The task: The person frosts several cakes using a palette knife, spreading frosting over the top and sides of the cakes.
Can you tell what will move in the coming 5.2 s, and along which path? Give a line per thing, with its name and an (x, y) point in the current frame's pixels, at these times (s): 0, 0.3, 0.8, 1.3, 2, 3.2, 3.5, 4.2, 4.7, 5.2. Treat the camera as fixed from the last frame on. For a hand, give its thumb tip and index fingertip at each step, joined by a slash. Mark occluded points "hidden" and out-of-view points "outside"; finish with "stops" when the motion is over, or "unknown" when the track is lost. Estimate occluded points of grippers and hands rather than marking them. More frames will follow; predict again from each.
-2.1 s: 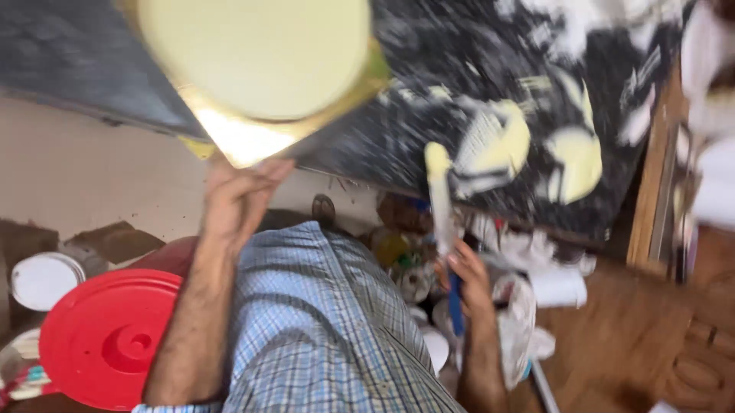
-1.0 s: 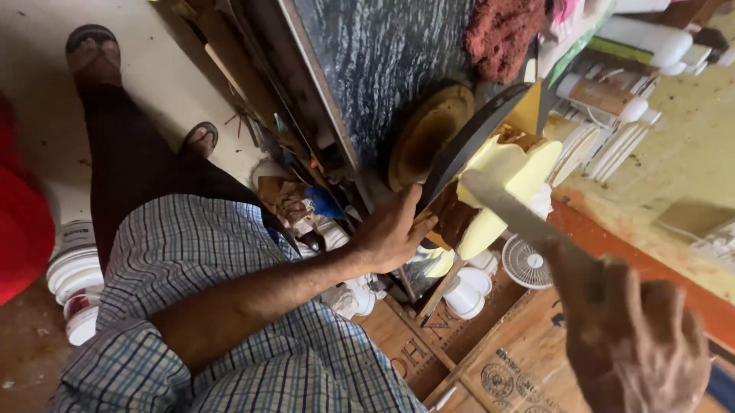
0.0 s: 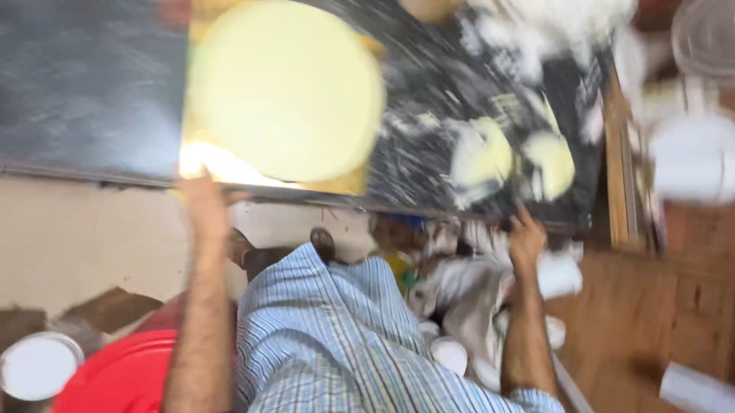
round yellow frosted cake on square gold board: (287, 94) (203, 71) (206, 73) (350, 84) (339, 49) (254, 104) (256, 89) (244, 99) (338, 105) (310, 89)
dark round cake turntable: (270, 84) (311, 95) (217, 177) (281, 130) (310, 92) (291, 209) (341, 114) (288, 197) (276, 125) (279, 101)
blue-handled palette knife: (518, 201) (471, 191) (455, 200) (523, 133) (240, 54) (508, 187) (510, 205) (468, 228) (490, 136) (304, 114)
left hand: (211, 170)/(211, 157) (153, 169)/(140, 143) (119, 153)/(126, 134) (349, 192)/(314, 180) (346, 167)/(335, 156) (214, 203)/(198, 185) (229, 199)/(199, 165) (207, 197)/(191, 171) (300, 182)/(302, 176) (303, 158)/(296, 141)
right hand: (513, 219)/(520, 203) (461, 199)/(471, 187) (464, 212)/(460, 199) (536, 162)/(527, 123) (239, 19)/(232, 27) (507, 204)/(510, 189) (498, 216)/(504, 202) (477, 231)/(471, 220) (516, 157)/(492, 121) (319, 111)/(300, 101)

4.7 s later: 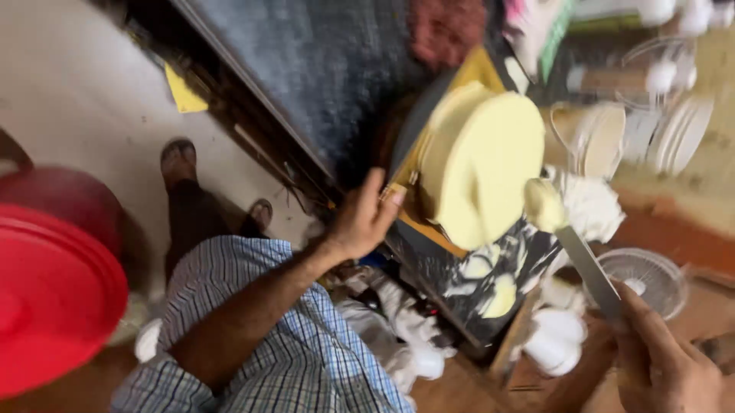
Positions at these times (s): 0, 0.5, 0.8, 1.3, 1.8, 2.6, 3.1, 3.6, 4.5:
round yellow frosted cake on square gold board: (480, 164) (481, 140) (476, 142) (477, 152) (457, 169) (456, 155) (457, 159) (430, 128) (407, 104)
dark round cake turntable: (411, 132) (434, 118) (431, 126) (435, 101) (449, 146) (467, 200) (401, 242) (387, 232) (362, 213)
blue-handled palette knife: (599, 287) (514, 175) (539, 99) (502, 269) (477, 322) (467, 315) (482, 326) (444, 290) (466, 301)
left hand: (394, 192)/(388, 184) (417, 177)/(413, 156) (413, 203)/(407, 184) (419, 120)/(417, 123) (378, 236)/(374, 222) (389, 235)/(378, 186) (377, 220)/(377, 191) (328, 178)/(318, 144) (307, 193)/(306, 157)
right hand: (611, 317)/(610, 280) (559, 196)/(522, 165) (591, 126)/(545, 104) (526, 294)/(505, 254) (462, 347)/(483, 331) (460, 330)/(477, 317) (472, 334)/(484, 325) (445, 306)/(441, 302) (447, 324)/(453, 311)

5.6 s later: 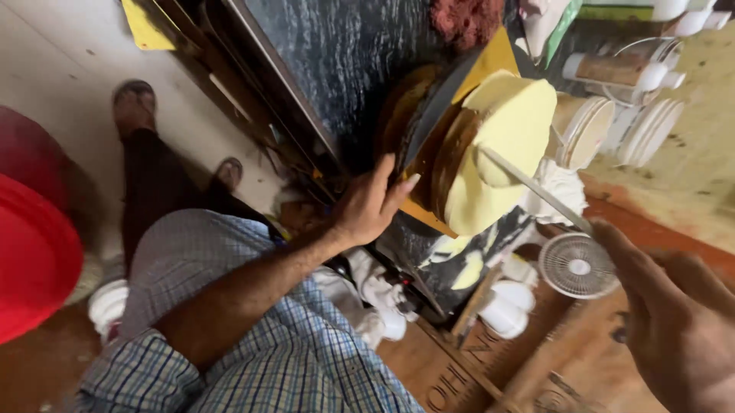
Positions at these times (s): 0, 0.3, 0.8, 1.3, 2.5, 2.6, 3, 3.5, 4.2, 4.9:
round yellow frosted cake on square gold board: (494, 153) (482, 144) (477, 125) (469, 161) (417, 104) (407, 101) (425, 134) (483, 175) (467, 141) (372, 125)
dark round cake turntable: (427, 120) (425, 117) (422, 106) (407, 114) (430, 154) (435, 149) (435, 141) (434, 130) (422, 103) (398, 136)
blue-handled palette knife: (580, 220) (550, 112) (544, 76) (490, 299) (439, 260) (428, 262) (460, 316) (530, 210) (504, 199) (413, 265)
left hand: (406, 183)/(401, 163) (407, 196)/(399, 176) (404, 196)/(393, 184) (387, 174)/(378, 163) (344, 191)/(336, 133) (330, 184)/(326, 133) (329, 167)/(313, 133) (413, 172)/(407, 154) (409, 137)/(410, 141) (291, 138)/(300, 115)
right hand: (624, 269)/(606, 229) (600, 151)/(560, 118) (587, 113)/(554, 87) (524, 339)/(495, 298) (428, 278)/(436, 266) (422, 280)/(429, 268) (464, 328)/(463, 309) (569, 260)/(544, 218) (555, 238)/(521, 202) (402, 291)/(410, 280)

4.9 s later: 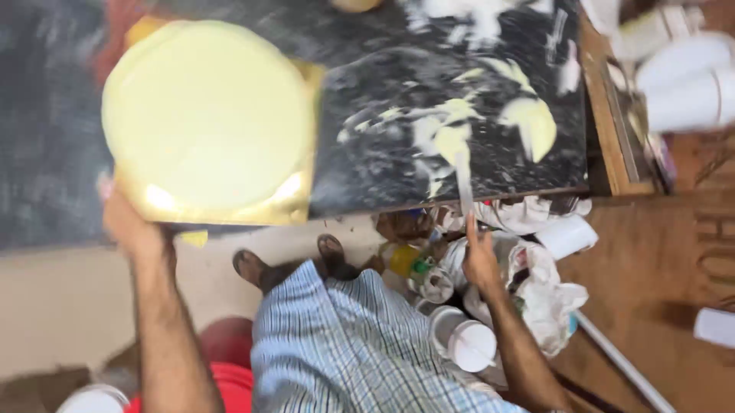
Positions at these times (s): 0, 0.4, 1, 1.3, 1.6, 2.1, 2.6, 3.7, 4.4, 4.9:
round yellow frosted cake on square gold board: (209, 120) (185, 107) (202, 112) (226, 90) (234, 99) (214, 87) (239, 87) (263, 93) (277, 96) (299, 108)
dark round cake turntable: (264, 110) (287, 126) (309, 134) (330, 116) (332, 132) (315, 113) (258, 189) (236, 98) (254, 144) (327, 208)
blue-handled palette knife: (466, 201) (413, 200) (461, 165) (424, 218) (428, 203) (443, 219) (466, 230) (242, 108) (402, 188) (551, 227)
left hand: (125, 173)/(143, 157) (122, 188)/(139, 152) (137, 193)/(153, 165) (138, 167)/(162, 147) (153, 167)/(173, 139) (155, 179)/(161, 147) (156, 149)/(172, 125) (235, 101)/(258, 111) (205, 71)/(215, 76) (255, 196)/(246, 178)
right hand: (473, 235)/(480, 219) (428, 230)/(441, 203) (462, 184)/(477, 166) (431, 231)/(431, 214) (419, 218)/(435, 206) (457, 239)/(454, 221) (474, 241)/(467, 230) (237, 73)/(228, 83) (440, 208)/(389, 183) (553, 250)/(558, 231)

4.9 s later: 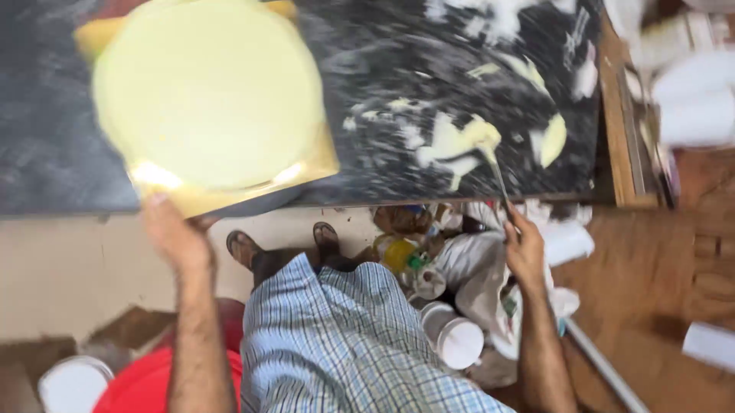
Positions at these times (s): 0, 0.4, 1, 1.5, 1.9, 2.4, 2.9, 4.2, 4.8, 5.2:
round yellow frosted cake on square gold board: (210, 94) (128, 107) (155, 95) (320, 95) (400, 62) (399, 50) (396, 70) (270, 87) (270, 86) (238, 86)
dark round cake turntable: (262, 203) (268, 115) (236, 199) (168, 145) (177, 114) (184, 105) (228, 183) (274, 137) (260, 128) (248, 115)
blue-handled palette knife: (504, 197) (447, 189) (473, 194) (516, 220) (258, 96) (185, 26) (383, 220) (409, 147) stops
left hand: (170, 200)/(160, 181) (122, 220)/(121, 185) (122, 202)/(128, 173) (179, 180)/(187, 169) (181, 150)/(186, 133) (182, 133)/(185, 116) (169, 96)/(194, 98) (248, 221)/(226, 188) (246, 226)/(226, 190) (247, 237)/(235, 202)
right hand: (508, 221)/(511, 201) (464, 210)/(465, 192) (484, 217)/(480, 198) (534, 247)/(522, 210) (244, 101)/(218, 90) (153, 29)/(148, 30) (400, 245)/(347, 216) (374, 176)/(375, 158) (385, 153)/(387, 147) (463, 146)/(459, 133)

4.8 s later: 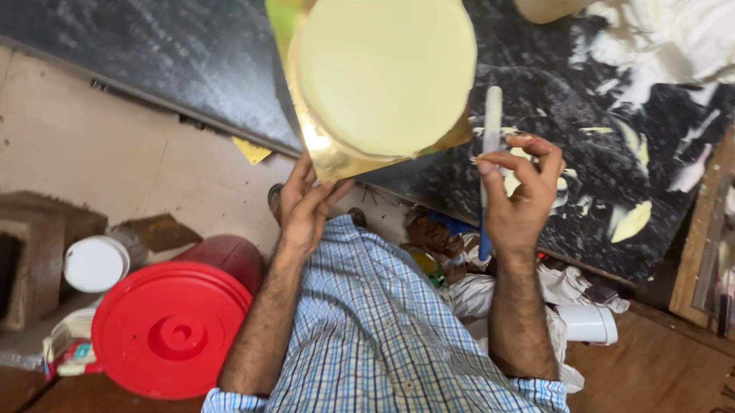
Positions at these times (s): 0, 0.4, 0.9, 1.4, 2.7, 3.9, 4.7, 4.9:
round yellow frosted cake on square gold board: (384, 71) (391, 60) (388, 66) (393, 66) (384, 63) (378, 54) stops
dark round cake turntable: (373, 103) (362, 89) (369, 89) (373, 94) (365, 91) (365, 77) stops
reddish cleaning cloth: outside outside outside outside outside outside (283, 198) (229, 208)
left hand: (328, 183)/(322, 146) (323, 193)/(324, 160) (323, 182)/(314, 149) (339, 183)/(331, 146) (333, 185)/(322, 147) outside (277, 200)/(256, 189) (222, 205)/(218, 194)
right hand: (480, 165)/(485, 160) (555, 187)/(555, 174) (483, 289)/(492, 282) (425, 174)/(432, 155) (494, 130)/(492, 115) (425, 288)/(430, 283) (300, 240)/(273, 220) (271, 263)/(242, 235)

